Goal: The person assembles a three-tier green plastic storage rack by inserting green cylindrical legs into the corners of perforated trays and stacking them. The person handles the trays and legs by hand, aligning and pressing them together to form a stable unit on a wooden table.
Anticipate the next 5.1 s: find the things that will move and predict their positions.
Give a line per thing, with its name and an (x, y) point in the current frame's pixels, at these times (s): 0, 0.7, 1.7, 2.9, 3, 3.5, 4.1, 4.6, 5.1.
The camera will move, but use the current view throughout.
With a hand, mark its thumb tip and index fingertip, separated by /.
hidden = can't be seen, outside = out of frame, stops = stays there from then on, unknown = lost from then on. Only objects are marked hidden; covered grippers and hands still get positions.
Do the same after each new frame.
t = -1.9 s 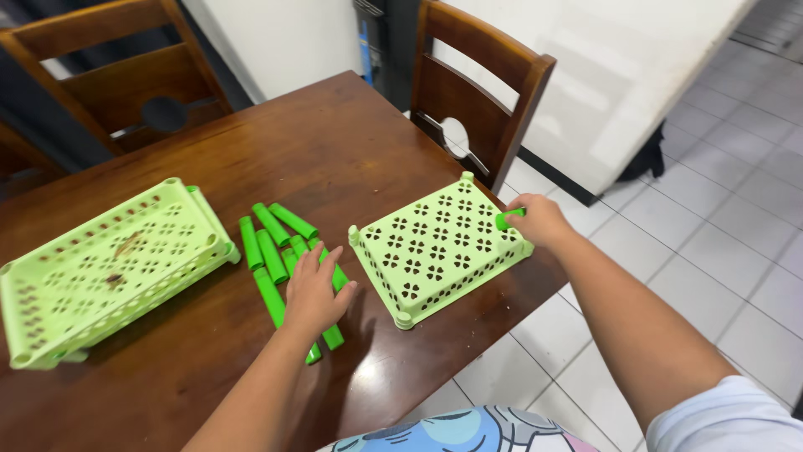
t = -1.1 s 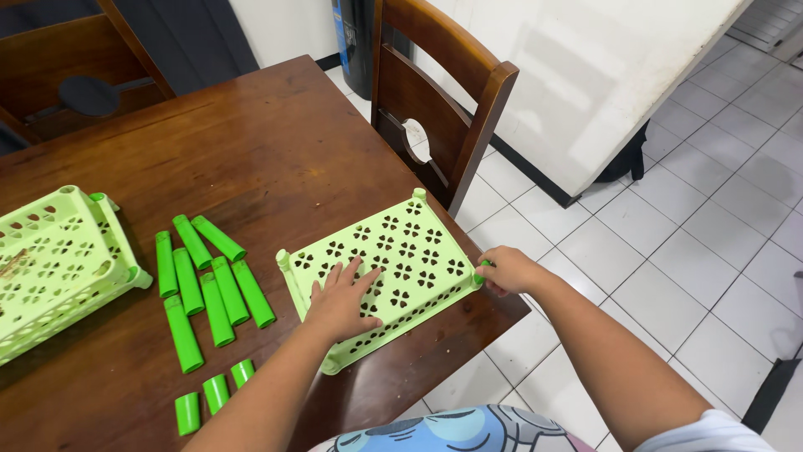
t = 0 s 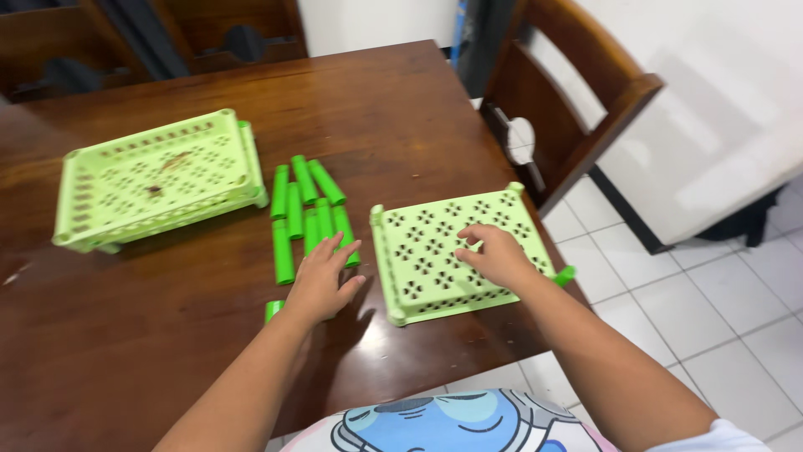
light green perforated tray: (459, 251) (459, 251) (459, 251) (459, 251) (459, 251) (459, 251) (459, 251) (475, 248) (475, 243)
short green plastic leg: (328, 299) (336, 303) (403, 301) stops
short green plastic leg: (302, 305) (302, 305) hidden (313, 305) (318, 301) (373, 236) (512, 190) (528, 179) (522, 178)
left hand: (361, 281)/(358, 243) (270, 309)/(269, 272) (340, 298)/(344, 262) (265, 312)/(264, 277) (257, 312)/(257, 277) (269, 298)/(270, 265) (371, 257)/(371, 224) (424, 245)/(423, 211) (436, 230)/(433, 199)
right hand: (457, 256)/(460, 239) (345, 329)/(341, 289) (410, 310)/(418, 299) (323, 317)/(349, 297) (325, 317)/(351, 299) (388, 245)/(390, 237) (513, 199)/(512, 194) (520, 191)/(519, 186) (510, 194)/(513, 188)

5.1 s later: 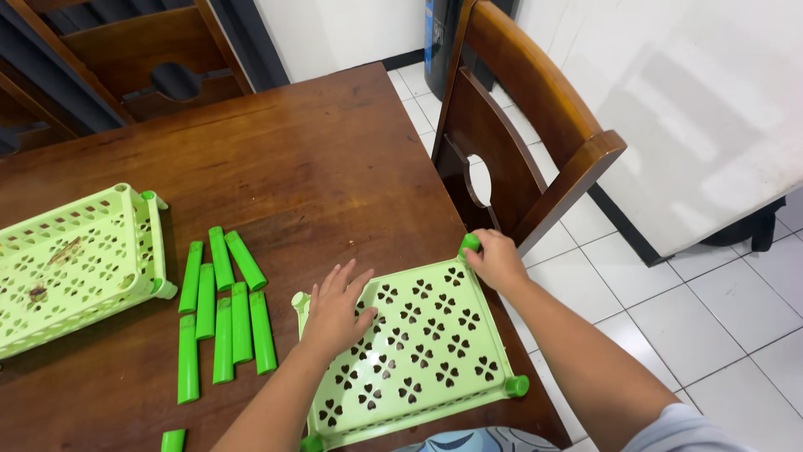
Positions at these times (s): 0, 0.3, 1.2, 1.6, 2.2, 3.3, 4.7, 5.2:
light green perforated tray: (404, 352) (407, 343) (396, 363) (397, 365) (397, 365) (397, 365) (397, 365) (404, 368)
short green plastic leg: (469, 246) (467, 248) (458, 271) stops
short green plastic leg: (173, 441) (173, 441) (173, 441) (179, 446) outside (325, 288) (313, 301) (313, 301)
left hand: (373, 313)/(369, 273) (374, 318)/(371, 276) (329, 348)/(325, 303) (250, 389)/(243, 343) outside/(126, 399) (248, 385)/(241, 340) (305, 344)/(302, 293) (329, 436)/(321, 360)
right hand: (466, 252)/(470, 244) (463, 257)/(467, 250) (437, 255)/(451, 224) (336, 303)/(347, 272) outside/(193, 440) (332, 287)/(324, 276) (336, 294)/(331, 257) (516, 353)/(527, 333)

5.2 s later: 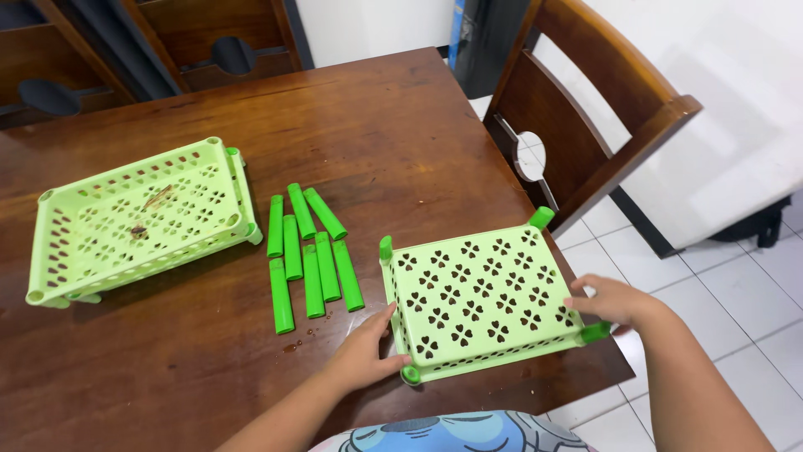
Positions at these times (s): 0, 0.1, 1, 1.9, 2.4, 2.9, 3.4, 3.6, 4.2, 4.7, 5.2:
light green perforated tray: (483, 299) (479, 302) (451, 214) stops
stained light green perforated tray: (138, 220) (138, 220) (138, 220) (136, 208) (129, 212) (123, 260) (109, 337) (84, 363) (134, 370) (139, 358) (139, 358)
short green plastic leg: (595, 331) (590, 335) (540, 238) (545, 233) stops
short green plastic leg: (410, 374) (409, 378) (379, 262) stops
short green plastic leg: (541, 218) (539, 218) (505, 147) stops
short green plastic leg: (385, 247) (383, 250) (367, 170) stops
left hand: (406, 362)/(392, 300) (413, 363)/(399, 301) (382, 262)/(375, 242) (107, 278)/(74, 253) (63, 274)/(57, 263) (27, 338)/(28, 320) outside outside outside (202, 305)/(189, 282) (389, 271)/(378, 241)
right hand: (568, 303)/(574, 289) (572, 324)/(574, 311) (533, 224)/(545, 217) (266, 235)/(270, 202) (254, 222)/(252, 195) (267, 277)/(261, 240) (288, 304)/(270, 256) (274, 326)/(248, 280) (284, 370)/(261, 337) (464, 253)/(468, 236) (538, 243)/(552, 218)

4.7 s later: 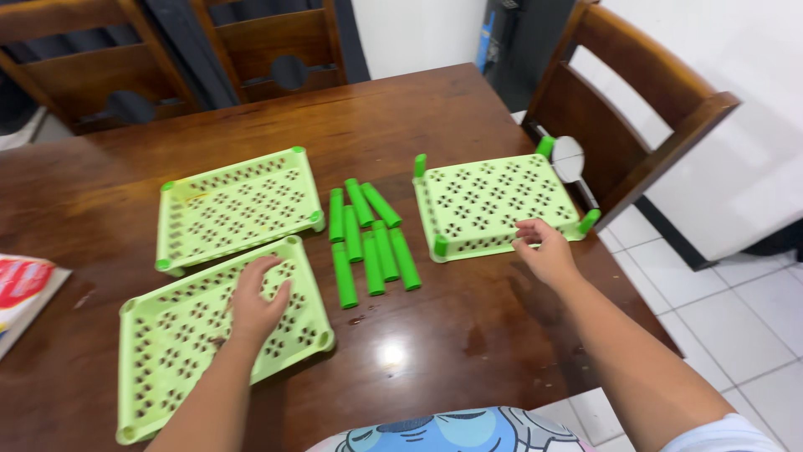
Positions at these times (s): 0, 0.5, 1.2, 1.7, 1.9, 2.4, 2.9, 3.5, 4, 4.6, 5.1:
light green perforated tray: (496, 203) (502, 204) (528, 178) (526, 233) (522, 243) (524, 248) (528, 238) stops
short green plastic leg: (587, 221) (587, 223) (609, 147) hidden hidden hidden hidden (625, 284) (625, 284) hidden hidden
short green plastic leg: (440, 246) (442, 245) (435, 173) hidden hidden hidden hidden (425, 214) stops
short green plastic leg: (545, 146) (553, 145) (567, 154) (587, 206) (595, 228) (617, 286) stops
short green plastic leg: (420, 164) (423, 165) (438, 178) hidden hidden hidden (453, 313) stops
long green plastic tube leg: (404, 257) (404, 257) (404, 257) (404, 257) (404, 257) (404, 257) (404, 257) (422, 241) (413, 241) (538, 215) (661, 241)
left hand: (287, 283)/(277, 262) (446, 260)/(435, 233) (435, 191)/(411, 155) (421, 192)/(412, 188) (418, 214)/(405, 205) (420, 241)/(413, 227) (354, 256)/(350, 244) (228, 321)/(229, 308) (249, 302)/(250, 288) (332, 265)/(333, 252) (435, 251)/(433, 238)
right hand: (516, 244)/(518, 228) (582, 237)/(595, 214) (603, 169)/(598, 158) (584, 167)/(582, 165) (577, 197)/(577, 183) (581, 212)/(577, 196) (540, 196)/(541, 183) (431, 267)/(436, 248) (423, 263)/(437, 247) (551, 202)/(554, 195) (650, 230)/(661, 225)

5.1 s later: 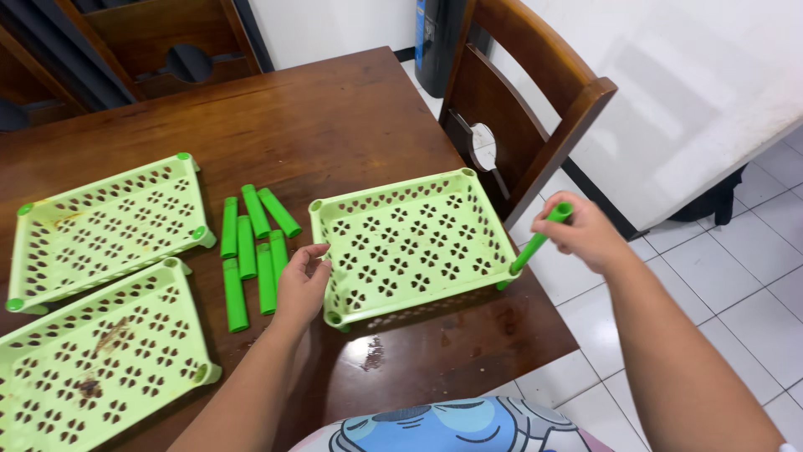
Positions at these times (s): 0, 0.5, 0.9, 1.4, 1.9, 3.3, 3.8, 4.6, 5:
long green plastic tube leg: (540, 239) (536, 246) (531, 247) (522, 255) (529, 256) stops
long green plastic tube leg: (280, 255) (280, 255) (280, 255) (280, 255) (280, 255) (300, 252) (349, 191) (487, 140) (476, 147)
left hand: (328, 263)/(328, 249) (338, 266)/(333, 252) (341, 268)/(335, 255) (340, 273)/(337, 260) (323, 277)/(318, 263) (162, 332)/(161, 311) (225, 297)/(225, 276) (365, 231)/(361, 213) (376, 229)/(372, 214)
right hand: (536, 226)/(546, 220) (527, 243)/(536, 234) (518, 246)/(523, 232) (507, 257)/(516, 249) (513, 226)/(519, 186) (311, 271)/(330, 258) (379, 183)/(380, 173) (488, 136)/(498, 118) (473, 146)/(479, 128)

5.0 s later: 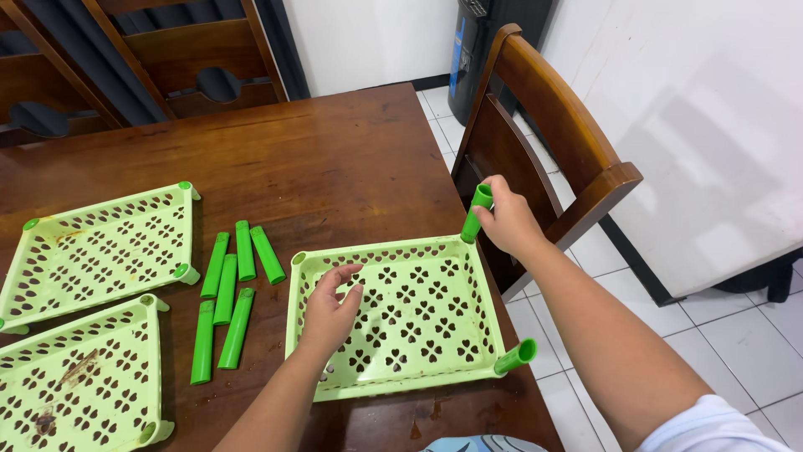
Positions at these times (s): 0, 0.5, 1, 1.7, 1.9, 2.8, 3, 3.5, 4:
long green plastic tube leg: (477, 213) (475, 215) (474, 217) (484, 219) (454, 229) stops
long green plastic tube leg: (236, 329) (236, 329) (236, 329) (236, 329) (236, 329) (256, 324) (267, 320) (241, 327) (283, 371)
left hand: (360, 287)/(359, 269) (357, 289)/(356, 271) (354, 293)/(353, 274) (333, 320)/(332, 299) (292, 333)/(291, 311) (136, 360)/(138, 337) (133, 358)/(136, 333) (167, 343)/(173, 316) (274, 362)/(287, 336)
right hand: (476, 209)/(485, 189) (472, 209)/(482, 191) (468, 218)/(477, 199) (476, 217)/(496, 175) (446, 211)/(469, 160) (278, 332)/(254, 322) (279, 343)/(261, 335) (255, 336)/(239, 318) (298, 359)/(311, 338)

